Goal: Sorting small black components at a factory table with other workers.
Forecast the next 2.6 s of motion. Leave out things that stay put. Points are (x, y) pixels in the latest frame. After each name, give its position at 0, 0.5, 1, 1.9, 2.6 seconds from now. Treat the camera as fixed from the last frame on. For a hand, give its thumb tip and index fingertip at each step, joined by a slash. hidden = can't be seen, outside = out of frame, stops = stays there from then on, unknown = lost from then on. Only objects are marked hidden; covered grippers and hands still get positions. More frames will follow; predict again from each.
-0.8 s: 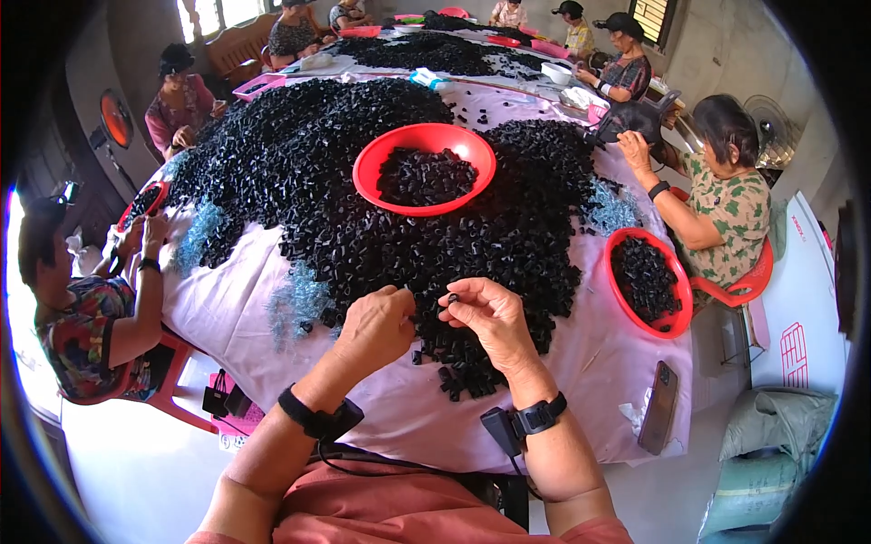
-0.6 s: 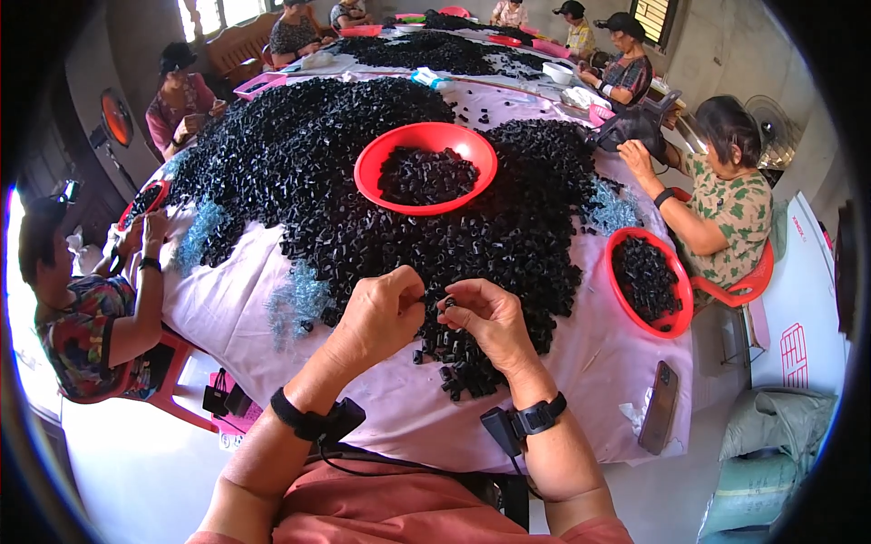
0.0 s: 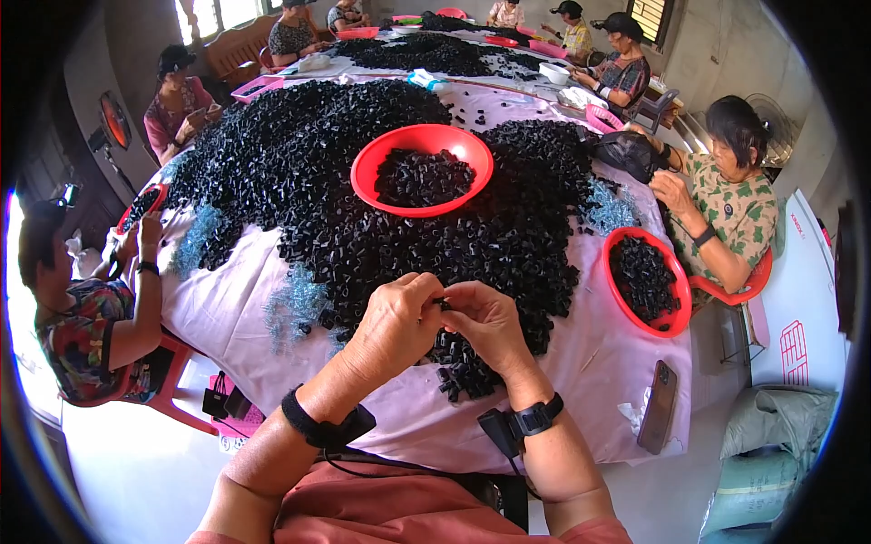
left hand: (430, 305)/(436, 294) (438, 318)/(443, 297) (450, 321)/(447, 295) stops

